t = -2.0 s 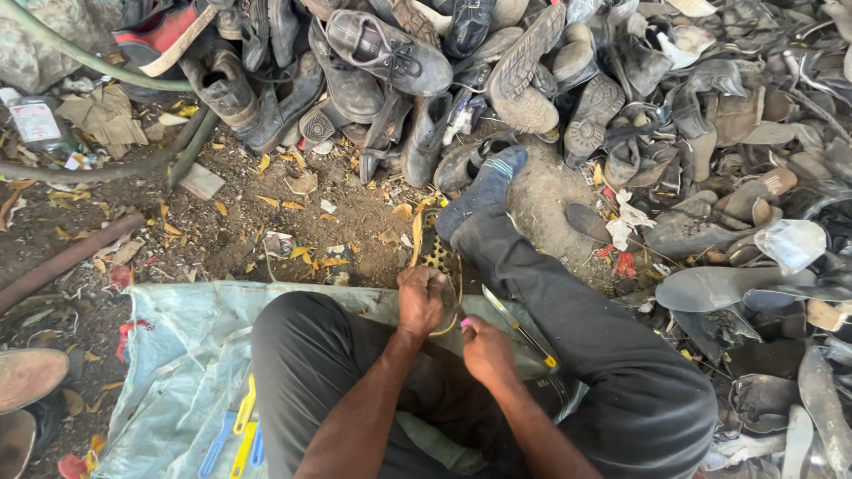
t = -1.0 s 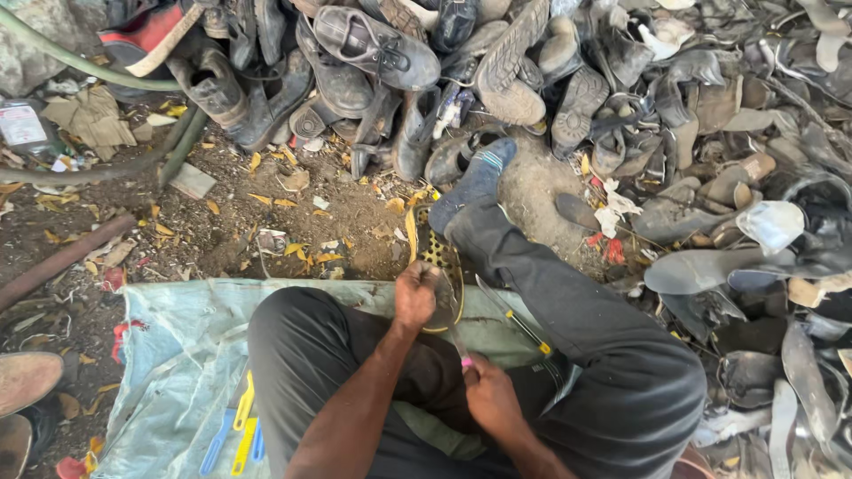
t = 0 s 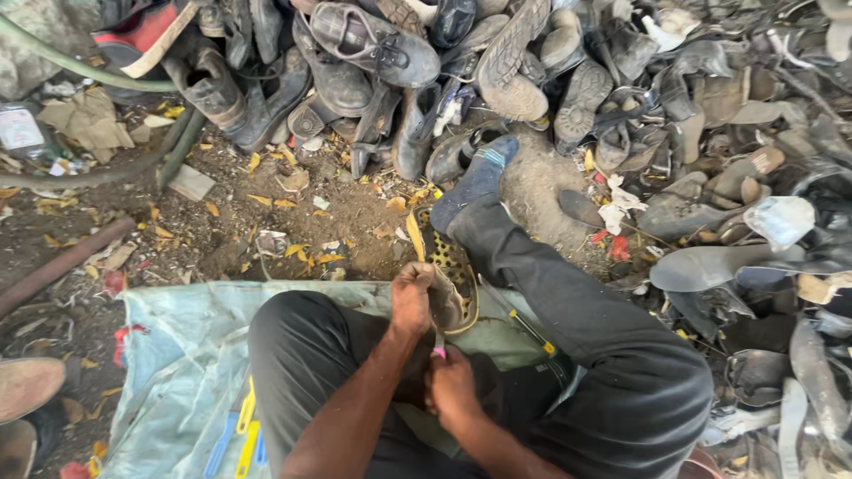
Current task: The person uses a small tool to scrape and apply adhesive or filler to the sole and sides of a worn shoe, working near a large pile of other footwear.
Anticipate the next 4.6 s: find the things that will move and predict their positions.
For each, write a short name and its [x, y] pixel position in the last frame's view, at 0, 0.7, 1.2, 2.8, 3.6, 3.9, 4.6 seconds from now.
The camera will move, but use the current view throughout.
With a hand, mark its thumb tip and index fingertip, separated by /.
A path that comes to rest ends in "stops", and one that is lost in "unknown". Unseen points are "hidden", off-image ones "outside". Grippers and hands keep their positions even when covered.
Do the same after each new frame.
yellow perforated shoe sole: [442, 266] [432, 275] [433, 266] [418, 284] [425, 274] [218, 297] hidden
pink-handled knife: [438, 350] [454, 368] [414, 288] [446, 312] [478, 281] [478, 280] [426, 342]
brown worn insole: [446, 301] [429, 307] [418, 310] [557, 241] hidden hidden hidden
left hand: [431, 267]/[432, 274] [410, 288]/[378, 267] [397, 303]/[391, 308] [563, 292]/[570, 274] [410, 287]/[413, 286] [177, 336]/[186, 321] [367, 202]/[353, 200]
right hand: [436, 357]/[430, 364] [457, 366]/[455, 361] [429, 295]/[420, 285] [463, 322]/[461, 300] [483, 295]/[486, 296] [478, 291]/[482, 294] [435, 346]/[434, 332]

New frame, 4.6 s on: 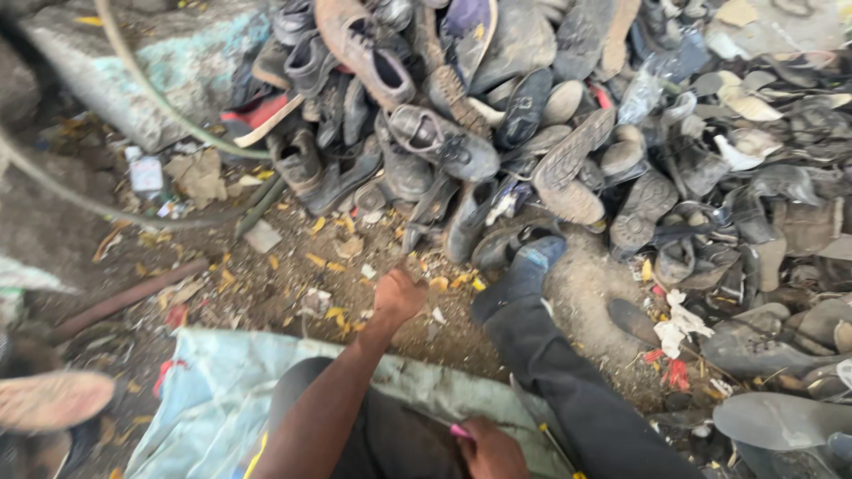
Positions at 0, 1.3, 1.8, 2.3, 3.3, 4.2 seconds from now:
pink-handled knife: [458, 430] [497, 414] [239, 464] stops
yellow-handled knife: [543, 430] [543, 430] [543, 430] [524, 417] [498, 385] [489, 357]
dark worn shoe with brown sole: [429, 210] [431, 338] [434, 328] [446, 342] [468, 348] [464, 343]
left hand: [421, 278]/[408, 273] [391, 327]/[393, 306] [413, 332]/[407, 325] [430, 354]/[429, 334] [466, 353]/[466, 323] [462, 353]/[464, 333]
right hand: [463, 442]/[465, 425] [503, 439]/[499, 427] [393, 413]/[387, 405] [519, 427]/[526, 414] [497, 389]/[500, 369] [490, 372]/[491, 352]

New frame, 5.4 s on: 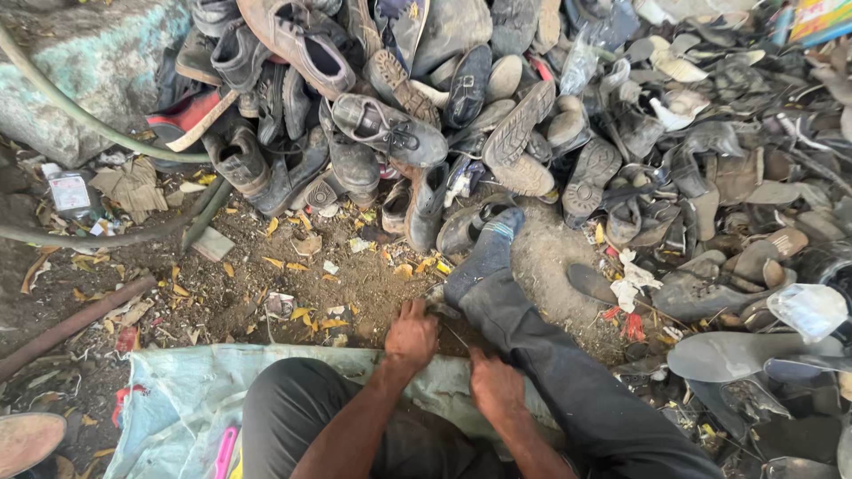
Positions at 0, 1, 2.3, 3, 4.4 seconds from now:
yellow-handled knife: [474, 354] [457, 335] [426, 373] [450, 380] [462, 408]
dark worn shoe with brown sole: [442, 319] [433, 306] [431, 307] [443, 316] [464, 328]
left hand: [436, 330]/[432, 322] [433, 309]/[428, 304] [430, 300]/[425, 293] [446, 341]/[439, 335] [464, 331]/[465, 331]
right hand: [479, 370]/[475, 351] [454, 337]/[447, 335] [416, 360]/[415, 364] [445, 378]/[438, 389] [451, 409]/[455, 419]

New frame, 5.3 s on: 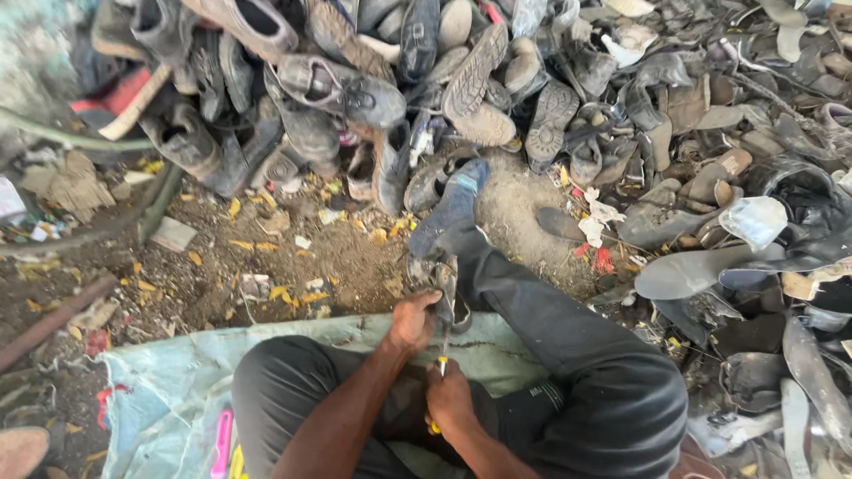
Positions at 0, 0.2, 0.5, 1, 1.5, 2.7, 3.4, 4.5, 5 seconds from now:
yellow-handled knife: [442, 362] [439, 350] [450, 361] [452, 309] [441, 310] [436, 334] [420, 375] [456, 339] [451, 354]
dark worn shoe with brown sole: [441, 293] [445, 293] [447, 303] [393, 298] [393, 290] [398, 299] [402, 293] [422, 297] [419, 296]
left hand: [438, 294]/[444, 291] [443, 301]/[450, 297] [435, 315]/[440, 314] [416, 298]/[409, 292] [419, 284]/[409, 284] [417, 288]/[409, 287] [412, 278]/[407, 276] [434, 288]/[424, 279] [433, 285]/[430, 285]
right hand: [431, 361]/[431, 370] [429, 349]/[427, 356] [441, 365]/[443, 377] [460, 321]/[460, 315] [438, 320]/[439, 315] [431, 335]/[437, 335] [419, 381]/[424, 380] [451, 340]/[455, 340] [448, 360]/[452, 366]

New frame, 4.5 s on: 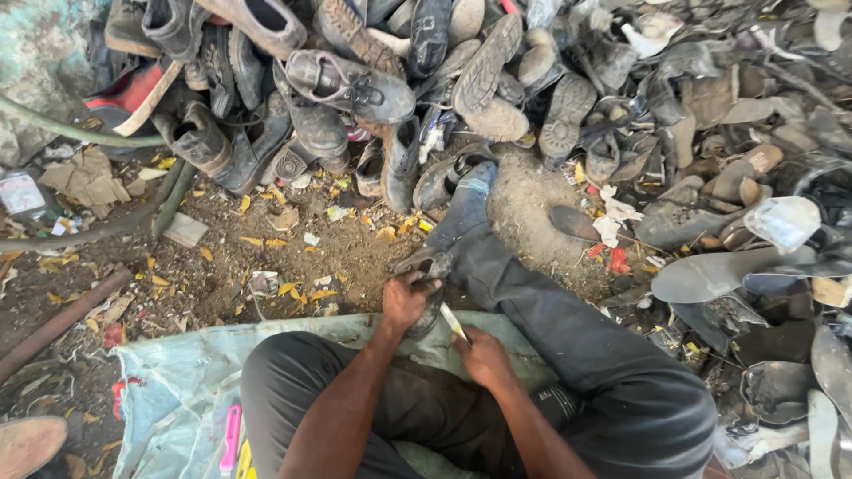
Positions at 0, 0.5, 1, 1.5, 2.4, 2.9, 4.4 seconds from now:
yellow-handled knife: [459, 333] [454, 348] [455, 361] [451, 371] [434, 355] hidden [417, 323]
left hand: [437, 281]/[428, 272] [437, 278]/[433, 278] [439, 278]/[435, 275] [440, 279]/[439, 276] [421, 273]/[428, 276] [453, 315]/[409, 290] [379, 300]/[369, 318]
right hand: [453, 334]/[458, 334] [450, 354]/[454, 360] [451, 365]/[454, 368] [444, 373]/[449, 385] [421, 362]/[426, 365] [417, 367]/[421, 356] [424, 333]/[423, 333]

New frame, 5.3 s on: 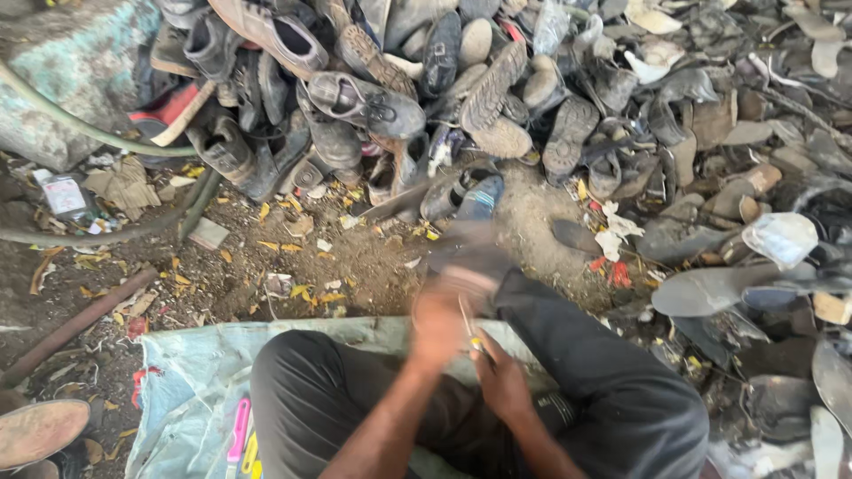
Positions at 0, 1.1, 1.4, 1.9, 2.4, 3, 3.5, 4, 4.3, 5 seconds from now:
yellow-handled knife: [475, 343] [477, 350] [466, 357] [464, 347] [492, 338] [488, 326] [476, 321] [443, 344] [442, 351] [455, 332]
dark worn shoe with brown sole: hidden [436, 303] [437, 302] [431, 301] [428, 312] [431, 293] [332, 329] hidden hidden hidden
small brown worn shoe: [381, 178] [381, 178] [381, 178] [381, 178] [381, 178] [381, 178] [381, 178] [381, 178] [394, 144] [386, 282]
left hand: [451, 298]/[449, 290] [425, 321]/[414, 306] [425, 322]/[414, 306] [433, 318]/[415, 293] [401, 311]/[400, 306] [433, 296]/[404, 290] [276, 371]/[290, 352] [325, 265]/[320, 252] [407, 168]/[413, 152] [380, 319]/[378, 314]
right hand: [480, 349]/[484, 334] [474, 368]/[478, 347] [469, 368]/[470, 362] [464, 359]/[467, 336] [489, 351]/[493, 335] [484, 340]/[488, 325] [471, 338]/[479, 317] [448, 361]/[451, 342] [446, 367]/[447, 348] [457, 345]/[457, 339]

